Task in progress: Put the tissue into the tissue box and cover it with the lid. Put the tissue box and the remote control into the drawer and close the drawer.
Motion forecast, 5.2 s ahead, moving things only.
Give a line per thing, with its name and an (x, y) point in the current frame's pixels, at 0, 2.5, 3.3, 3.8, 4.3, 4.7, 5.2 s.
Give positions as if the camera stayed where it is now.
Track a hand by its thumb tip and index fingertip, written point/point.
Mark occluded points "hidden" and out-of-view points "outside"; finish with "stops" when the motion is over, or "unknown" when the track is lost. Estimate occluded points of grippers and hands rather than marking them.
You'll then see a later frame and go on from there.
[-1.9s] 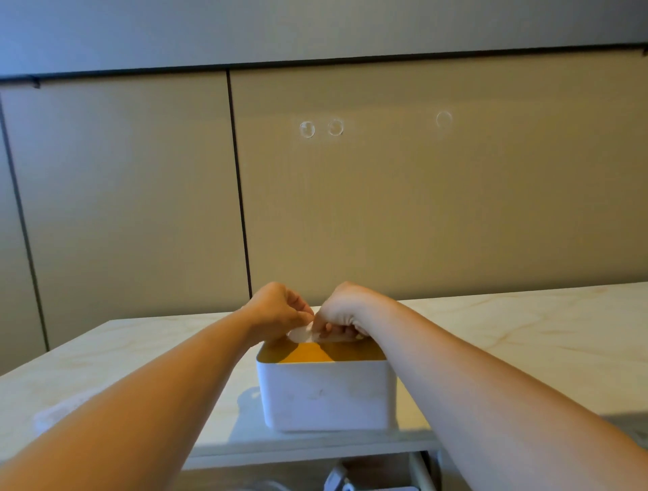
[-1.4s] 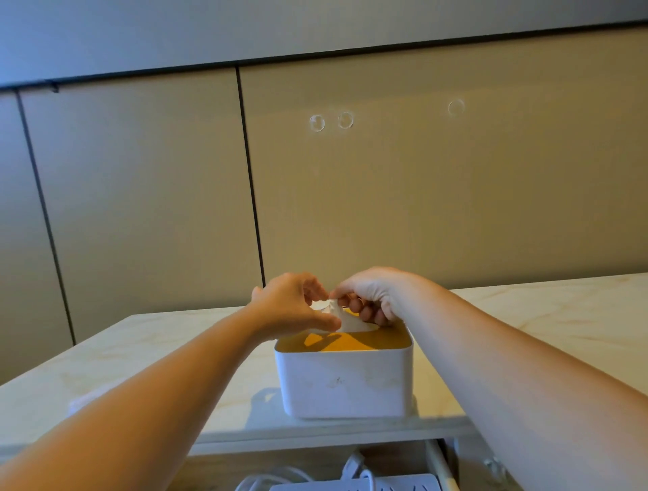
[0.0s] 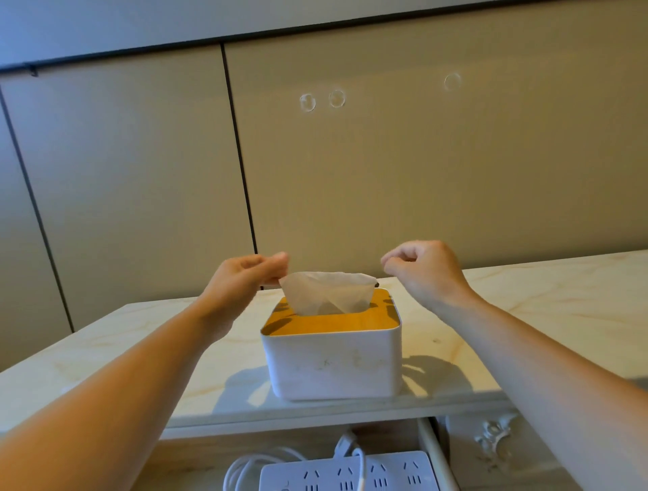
white tissue box with yellow lid: (333, 348) (79, 423) outside outside outside outside outside
white tissue: (327, 293) (102, 313) (79, 425) (106, 457) (118, 467) (125, 467) (133, 457)
left hand: (291, 257)/(291, 273) (22, 344)/(48, 359) outside/(35, 461) (32, 442)/outside (29, 423)/outside (29, 423)/outside (35, 432)/(117, 476)
right hand: (387, 261)/(381, 265) (167, 373)/(168, 356) (143, 431)/outside outside outside outside outside/(207, 452)

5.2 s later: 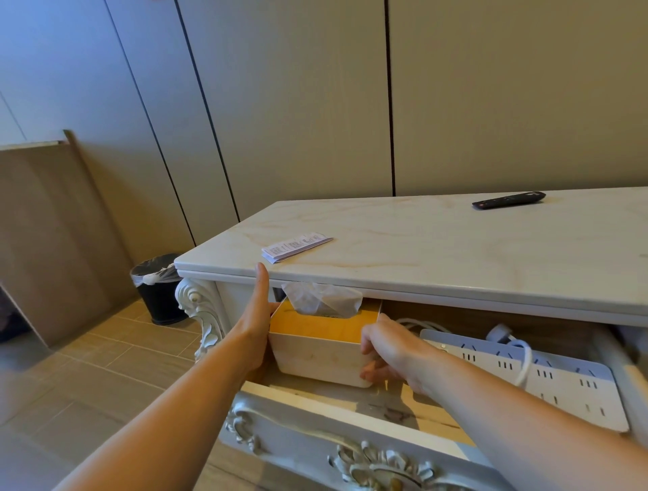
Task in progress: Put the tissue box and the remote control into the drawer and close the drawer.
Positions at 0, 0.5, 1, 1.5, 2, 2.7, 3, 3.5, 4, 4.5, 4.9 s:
folded printed paper leaflet: (297, 247) (297, 247) (297, 247) (297, 247) (297, 247) (297, 247) (297, 247) (297, 247) (311, 241) (316, 241) (325, 227)
left hand: (264, 266)/(309, 311) (273, 275)/(281, 303) (283, 241)/(281, 251) (332, 186)/(321, 194) (395, 205)/(380, 221) (494, 214)/(432, 227) (437, 185)/(391, 205) (318, 229)/(300, 230) (314, 238)/(293, 240) (318, 242)/(300, 242) (317, 219)/(316, 218)
right hand: (361, 342)/(371, 311) (359, 341)/(365, 321) (370, 330)/(371, 341) (398, 277)/(399, 292) (435, 273)/(437, 237) (478, 301)/(477, 239) (495, 301)/(490, 240) (478, 295)/(465, 238) (474, 262)/(462, 213) (465, 231)/(456, 195) (472, 235)/(465, 204)

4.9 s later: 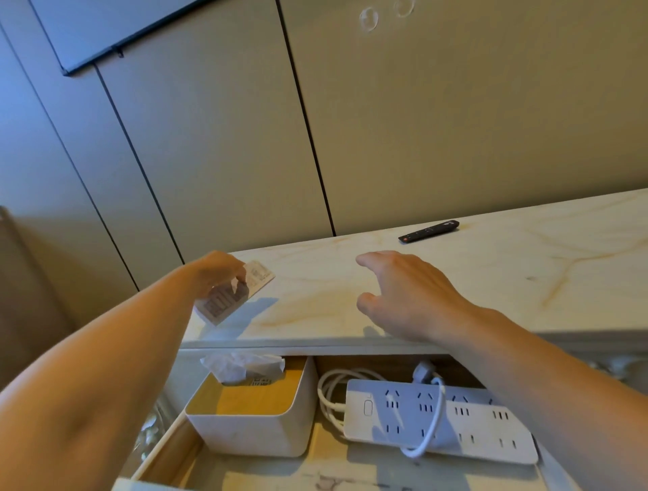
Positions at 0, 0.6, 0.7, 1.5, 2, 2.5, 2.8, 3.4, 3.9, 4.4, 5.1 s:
folded printed paper leaflet: (234, 293) (258, 361) (260, 388) (260, 490) hidden hidden hidden hidden hidden hidden hidden
left hand: (240, 279)/(242, 277) (285, 326)/(292, 331) (292, 346)/(299, 351) (279, 451)/(277, 452) (277, 475)/(271, 468) (322, 397)/(323, 404) (372, 300)/(366, 273) (352, 287)/(337, 264) (361, 284)/(342, 269) stops
right hand: (357, 290)/(355, 257) (391, 324)/(386, 268) (396, 337)/(391, 278) (380, 389)/(370, 346) (381, 397)/(371, 358) (383, 380)/(375, 339) (410, 348)/(397, 302) (446, 279)/(439, 244) (441, 239)/(440, 227) (428, 237)/(427, 228) (434, 236)/(430, 238)

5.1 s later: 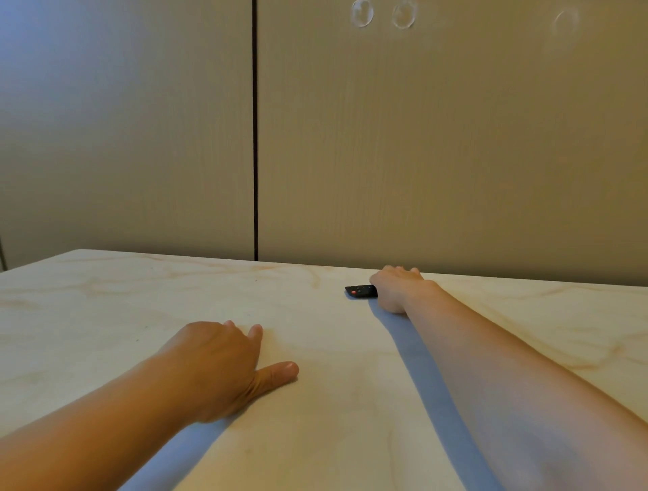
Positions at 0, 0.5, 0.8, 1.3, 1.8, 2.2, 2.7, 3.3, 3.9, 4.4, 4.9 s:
black remote control: (373, 292) (388, 311) (392, 329) (418, 368) outside outside outside hidden hidden hidden hidden
left hand: (293, 377)/(264, 321) (293, 368)/(263, 318) (288, 360)/(232, 368) (294, 366)/(218, 387) (280, 479)/(242, 403) outside outside outside unknown
right hand: (387, 292)/(379, 293) (404, 320)/(400, 319) (412, 346)/(407, 338) (439, 400)/(430, 377) outside outside outside outside unknown

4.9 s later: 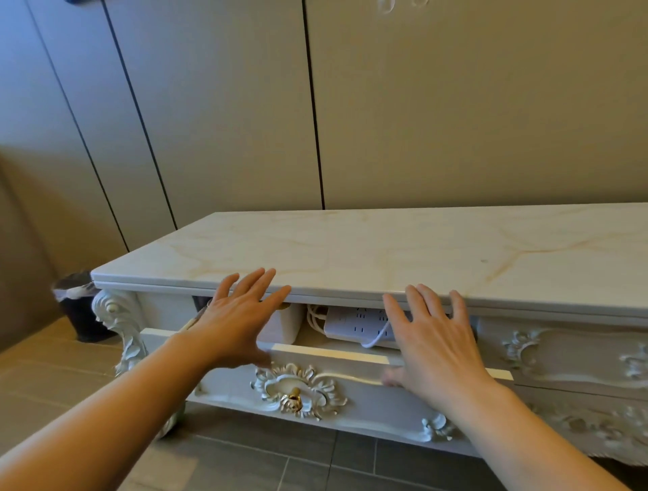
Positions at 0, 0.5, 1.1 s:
ornate white drawer: (300, 375) (312, 349) (320, 333)
left hand: (279, 353)/(292, 275) (293, 322)/(303, 260) (294, 290)/(292, 280)
right hand: (373, 366)/(383, 279) (383, 331)/(401, 277) (424, 314)/(415, 295)

